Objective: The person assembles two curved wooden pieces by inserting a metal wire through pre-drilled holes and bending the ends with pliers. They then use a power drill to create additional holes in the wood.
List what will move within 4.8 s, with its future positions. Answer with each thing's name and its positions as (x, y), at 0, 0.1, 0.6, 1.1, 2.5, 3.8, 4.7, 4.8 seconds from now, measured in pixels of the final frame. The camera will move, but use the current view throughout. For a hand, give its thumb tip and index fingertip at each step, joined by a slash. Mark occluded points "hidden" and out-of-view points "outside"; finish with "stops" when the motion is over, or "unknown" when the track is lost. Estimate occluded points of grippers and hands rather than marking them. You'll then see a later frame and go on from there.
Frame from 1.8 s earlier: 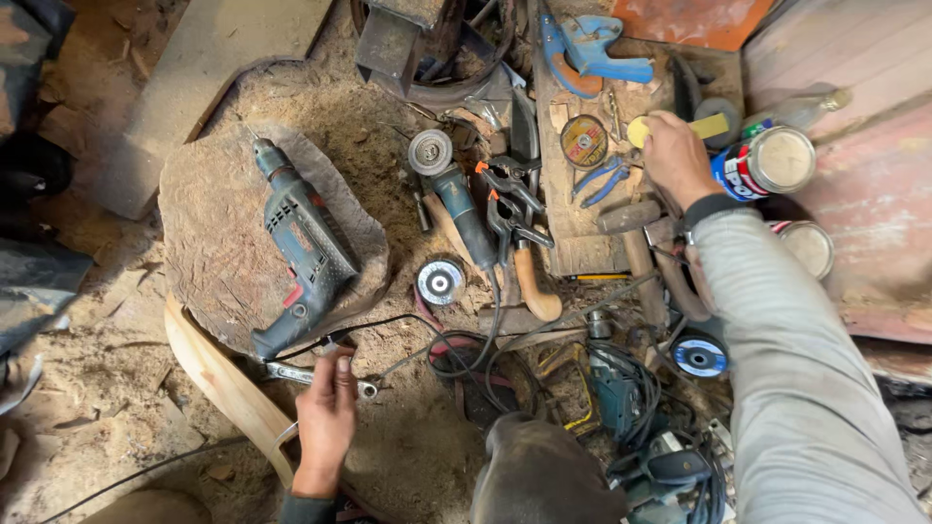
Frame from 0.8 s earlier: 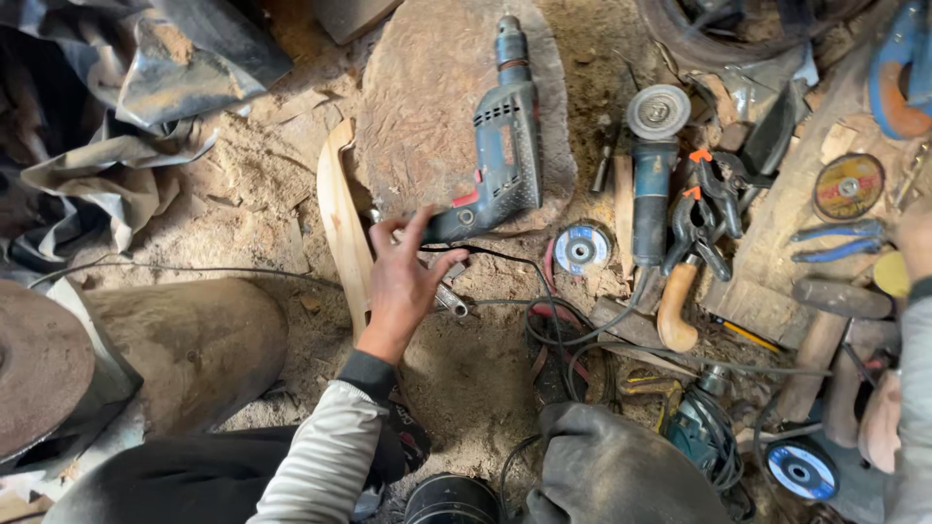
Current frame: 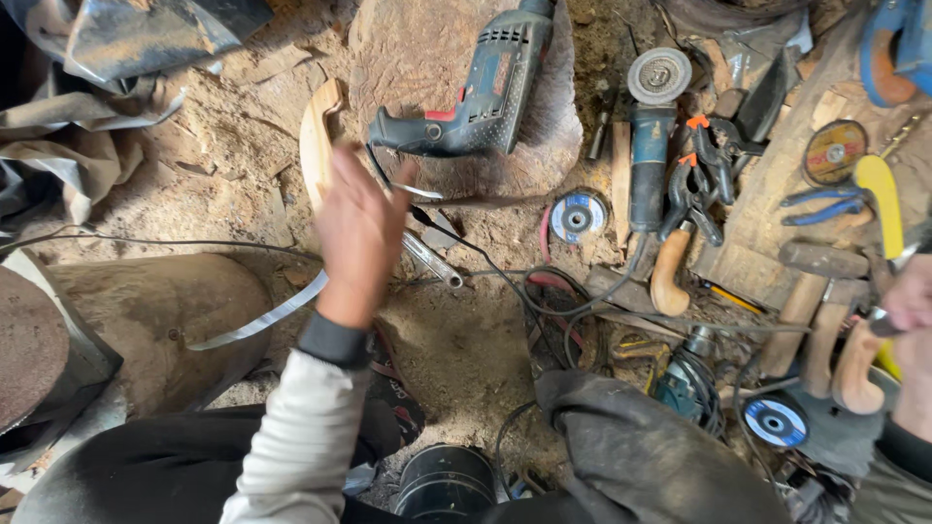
pair of curved wooden pieces: (316, 160) (316, 160) (316, 160) (316, 160) (316, 160) (316, 160) (300, 180) (248, 174)
long thin metal wire: (277, 313) (285, 315) (317, 322) (341, 327) (494, 349) (580, 212) (773, 206) (721, 248)
small claw hammer: hidden outside (622, 222) (607, 196) (592, 187) (658, 266) (735, 329) (735, 329)
left hand: (416, 164)/(353, 143) (482, 222)/(450, 214) (548, 225)/(534, 238) (539, 203)/(532, 216) (528, 187)/(529, 200) (564, 245)/(565, 225) (359, 190)/(333, 190) (321, 167)/(336, 182)
right hand: (862, 258)/(854, 263) (837, 254)/(833, 261) (610, 258)/(621, 262) (607, 225)/(629, 230) (598, 213)/(620, 227) (674, 251)/(663, 245) (858, 276)/(801, 293) (827, 411)/(753, 356)

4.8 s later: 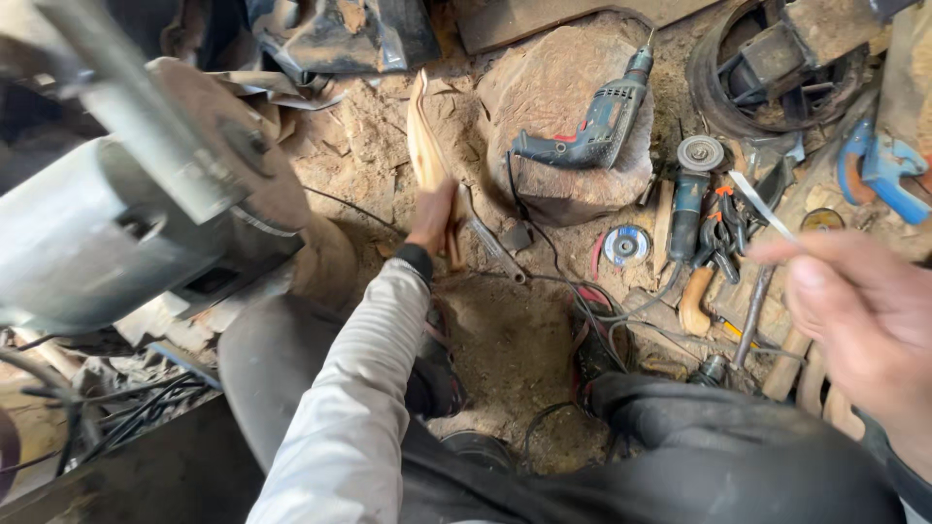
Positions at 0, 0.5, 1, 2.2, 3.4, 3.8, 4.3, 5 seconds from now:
pair of curved wooden pieces: (428, 160) (540, 122) (553, 135) (559, 152) (534, 136) (530, 135) (550, 157) (558, 163)
long thin metal wire: (763, 207) (540, 312) (513, 306) (715, 346) (772, 205) (513, 293) (512, 309) (654, 283)
left hand: (457, 174)/(457, 189) (511, 177)/(557, 204) (518, 181)/(560, 212) (523, 201)/(565, 186) (511, 192)/(546, 178) (514, 193)/(546, 176) (530, 208)/(561, 184) (530, 209)/(561, 190)
right hand: (814, 287)/(775, 270) (571, 335)/(566, 321) (541, 321)/(534, 303) (548, 330)/(543, 319) (530, 318)/(528, 297) (525, 307)/(519, 289) (533, 327)/(525, 309) (537, 323)/(531, 307)

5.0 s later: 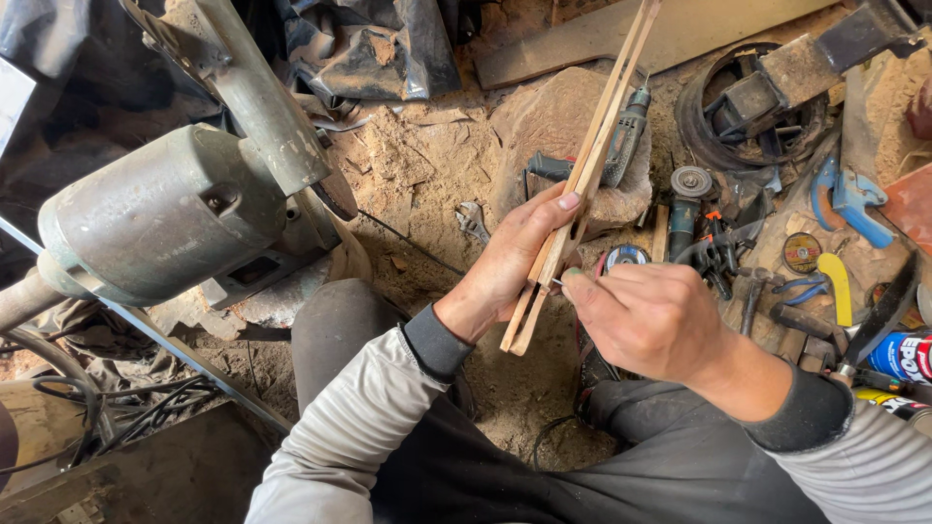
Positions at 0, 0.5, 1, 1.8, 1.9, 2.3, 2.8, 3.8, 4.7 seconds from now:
pair of curved wooden pieces: (590, 163) (583, 146) (582, 144) (588, 132) (588, 132) (554, 117) (557, 133) (514, 128) (472, 150)
long thin metal wire: (684, 255) (639, 323) (600, 382) (604, 355) (570, 299) (596, 317) (629, 342) hidden (682, 215)
left hand: (570, 198)/(590, 188) (576, 190)/(570, 150) (574, 185)/(571, 147) (584, 183)/(571, 136) (587, 186)/(571, 130) (598, 180)/(510, 108) (553, 147)/(590, 138) (547, 111)/(509, 83) (492, 131)/(488, 98)
right hand: (577, 296)/(574, 280) (572, 304)/(565, 294) (566, 288)/(556, 295) (582, 280)/(563, 297) (583, 285)/(569, 279) (550, 293)/(604, 277) (592, 249)/(603, 269) (543, 287)/(582, 290) (526, 335)/(557, 336)

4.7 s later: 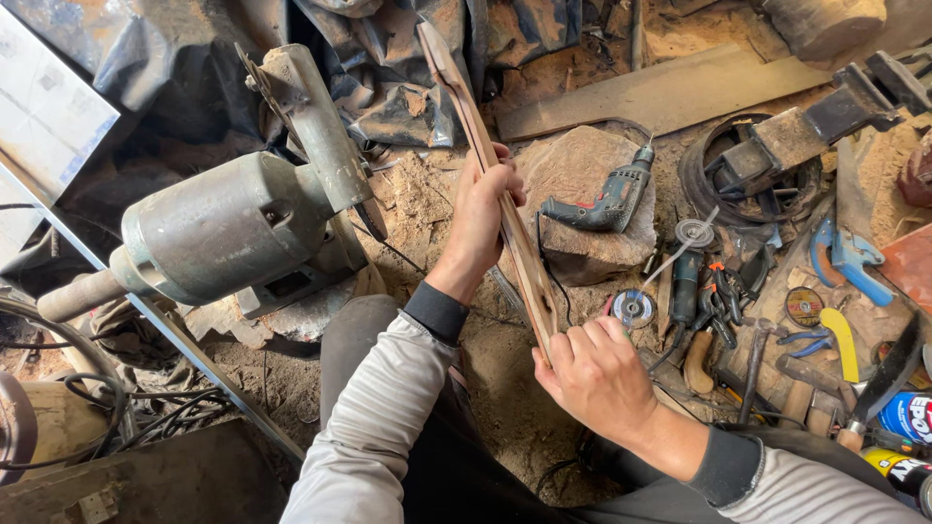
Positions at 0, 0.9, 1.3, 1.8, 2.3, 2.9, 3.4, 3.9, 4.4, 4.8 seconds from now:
pair of curved wooden pieces: (495, 189) (493, 222) (513, 226) (547, 237) (542, 235) (527, 218) (534, 212) (522, 202) (461, 187) (468, 180)
long thin metal wire: (677, 253) (744, 304) (702, 208) (714, 249) (703, 261) (693, 226) (697, 229) (674, 199) (530, 219) (563, 196)
left hand: (513, 175)/(510, 149) (484, 185)/(481, 158) (476, 172)/(474, 177) (507, 188)/(502, 191) (522, 182)/(515, 190) (562, 226)/(565, 232) (575, 239)/(583, 245) (539, 223)/(554, 222) (502, 211)/(506, 207) (506, 213)/(508, 204)
right hand: (535, 357)/(564, 359) (541, 389)/(559, 370) (726, 312)/(742, 299) (639, 328)/(657, 298) (627, 327)/(644, 299) (585, 310)/(610, 269) (584, 303)/(602, 266) (609, 305)/(629, 265) (707, 288)/(720, 282) (803, 311)/(816, 314)

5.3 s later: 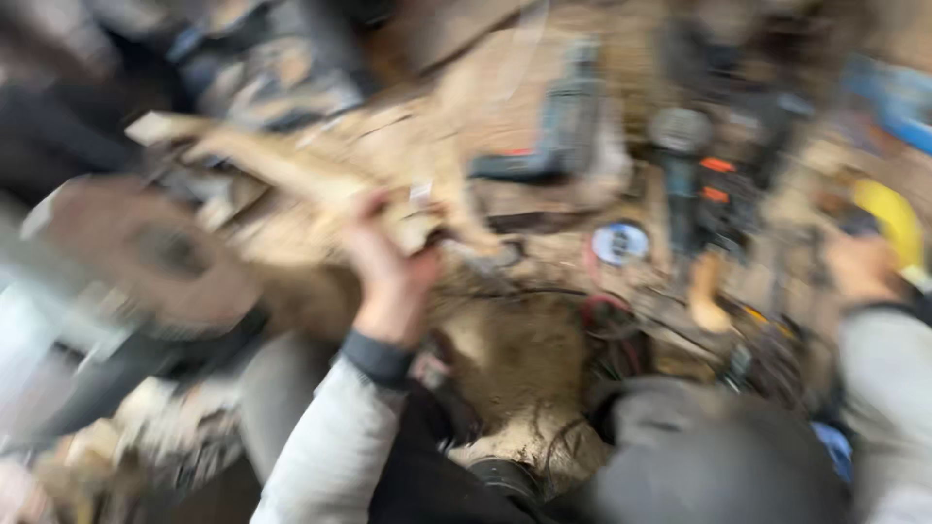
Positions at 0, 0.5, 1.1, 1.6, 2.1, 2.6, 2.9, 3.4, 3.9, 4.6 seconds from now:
pair of curved wooden pieces: (299, 175) (343, 153) (343, 162) (327, 180) (309, 192) (341, 178) (343, 168) (348, 184) (342, 194) (386, 187)
long thin metal wire: (521, 58) (524, 109) (512, 207) (486, 227) (465, 177) (494, 205) (496, 195) (513, 201) (540, 159) (598, 164)
blue-handled pliers: (859, 226) (753, 298) outside outside (362, 427) (542, 221) (407, 293) stops
left hand: (381, 189)/(390, 187) (402, 170)/(402, 159) (384, 180)/(399, 177) (362, 205)/(377, 187) (342, 196)/(363, 197) (348, 184)/(409, 197) (358, 173)/(406, 192) (403, 194)/(428, 200) (418, 202)/(429, 205) (440, 217)/(458, 194)

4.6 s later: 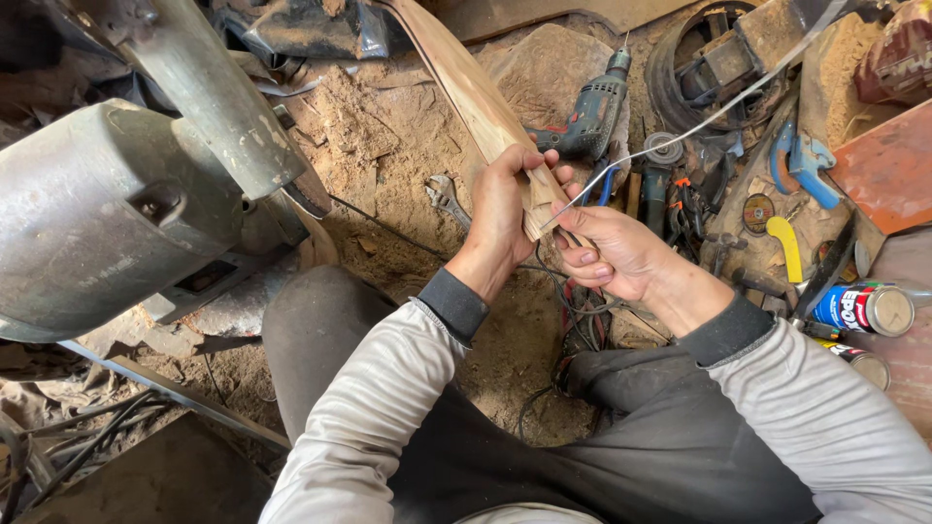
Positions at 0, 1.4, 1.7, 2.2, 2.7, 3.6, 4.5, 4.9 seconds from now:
pair of curved wooden pieces: (488, 124) (579, 184) (571, 168) (579, 171) (583, 176) (574, 172) (566, 162) (576, 172)
long thin metal wire: (684, 134) (503, 141) (492, 89) (497, 87) (501, 100) (478, 96) (464, 88) (476, 100)
blue-handled pliers: (600, 183) (612, 179) (630, 177) (673, 265) (636, 287) (621, 266) (631, 278) (624, 274)
left hand: (535, 158)/(544, 145) (573, 225)/(565, 177) (570, 202)/(564, 156) (580, 193)/(562, 154) (583, 216)/(575, 170) (565, 206)/(555, 155) (569, 197)/(554, 150) (565, 209)/(555, 152)
right hand: (565, 205)/(568, 242) (595, 181)/(620, 187) (618, 179)/(610, 191) (686, 289)/(649, 280) (624, 327)/(583, 308) (614, 303)/(583, 305) (596, 303)/(582, 293) (597, 296)/(568, 298)

